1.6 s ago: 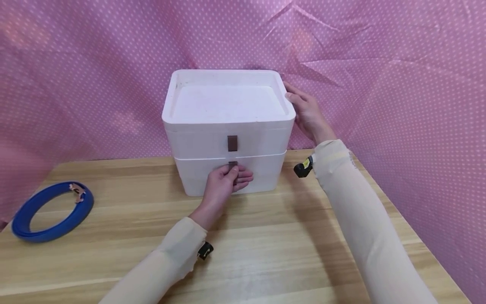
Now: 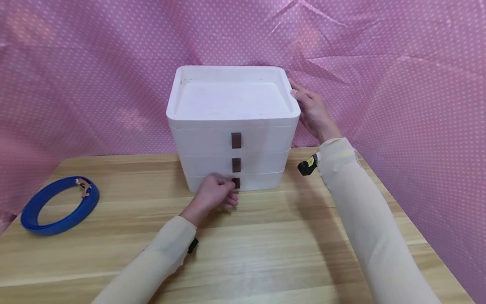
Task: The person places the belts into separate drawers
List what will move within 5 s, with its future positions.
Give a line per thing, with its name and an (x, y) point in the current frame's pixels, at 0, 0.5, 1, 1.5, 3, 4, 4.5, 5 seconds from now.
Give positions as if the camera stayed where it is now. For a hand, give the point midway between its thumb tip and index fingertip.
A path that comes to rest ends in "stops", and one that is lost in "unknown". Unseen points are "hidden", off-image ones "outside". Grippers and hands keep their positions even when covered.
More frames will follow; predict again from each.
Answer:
white drawer with brown pull tab: (235, 182) (235, 182) (236, 184) (236, 186) (237, 187) (237, 190) (238, 191) (239, 194)
left hand: (232, 188) (234, 189) (242, 191) (242, 189) (243, 200) (242, 206) (242, 209) (243, 216)

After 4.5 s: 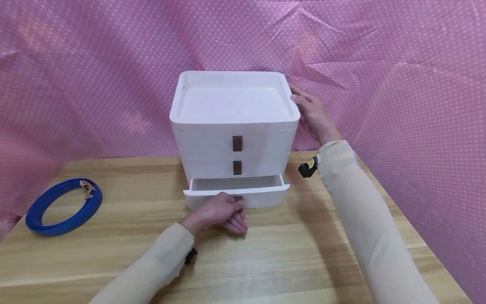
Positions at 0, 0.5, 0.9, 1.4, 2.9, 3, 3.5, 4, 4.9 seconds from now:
left hand: (241, 210) (242, 217) (242, 218) (242, 218) (242, 222) (242, 221) (242, 221) (242, 223) (242, 226)

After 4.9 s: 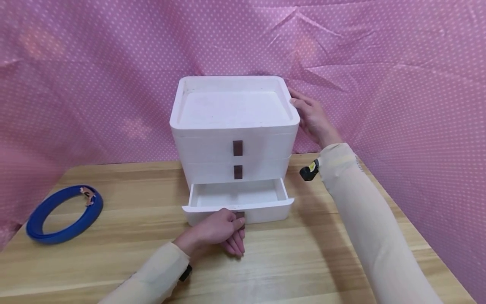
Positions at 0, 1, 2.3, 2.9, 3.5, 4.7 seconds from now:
left hand: (242, 230) (241, 235) (243, 240) (241, 242) stops

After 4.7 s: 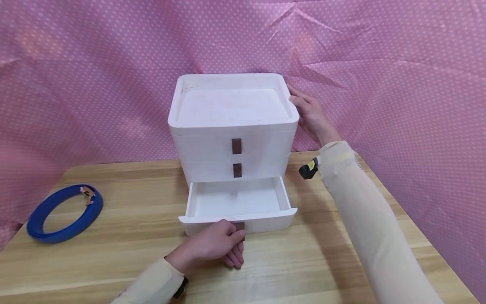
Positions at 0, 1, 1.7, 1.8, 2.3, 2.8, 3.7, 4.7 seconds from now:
left hand: (240, 242) (240, 247) (241, 249) (241, 249) (242, 251) (242, 251) (221, 245) (91, 203)

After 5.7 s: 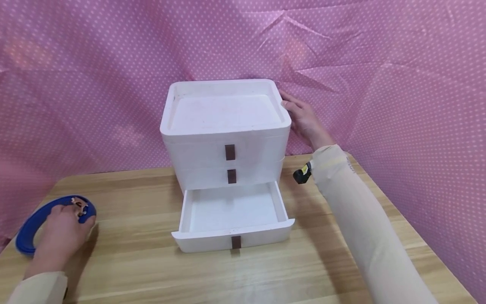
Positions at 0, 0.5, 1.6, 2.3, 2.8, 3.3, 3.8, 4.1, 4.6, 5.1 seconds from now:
coiled blue belt with gold buckle: (56, 225) (55, 228) (71, 210) (109, 201) (144, 202) (173, 210) (194, 212) (204, 215) (217, 210) (223, 211)
left hand: (83, 215) (82, 231) (92, 213) (117, 216) (142, 224) (167, 231) (189, 232) (202, 231) (215, 227) (221, 227)

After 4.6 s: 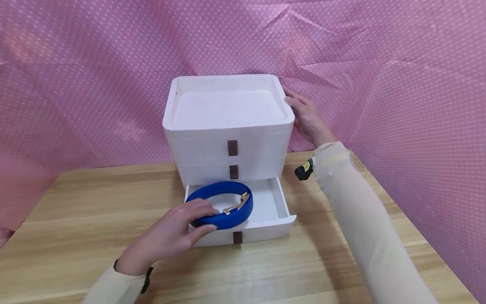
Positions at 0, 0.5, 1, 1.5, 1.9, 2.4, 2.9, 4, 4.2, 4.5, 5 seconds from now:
coiled blue belt with gold buckle: (219, 205) (224, 206) (227, 205) (230, 203) stops
left hand: (216, 222) (222, 222) (225, 221) (228, 215) (229, 214) (229, 219) (229, 221) (233, 212) (234, 197) (232, 221) (222, 244)

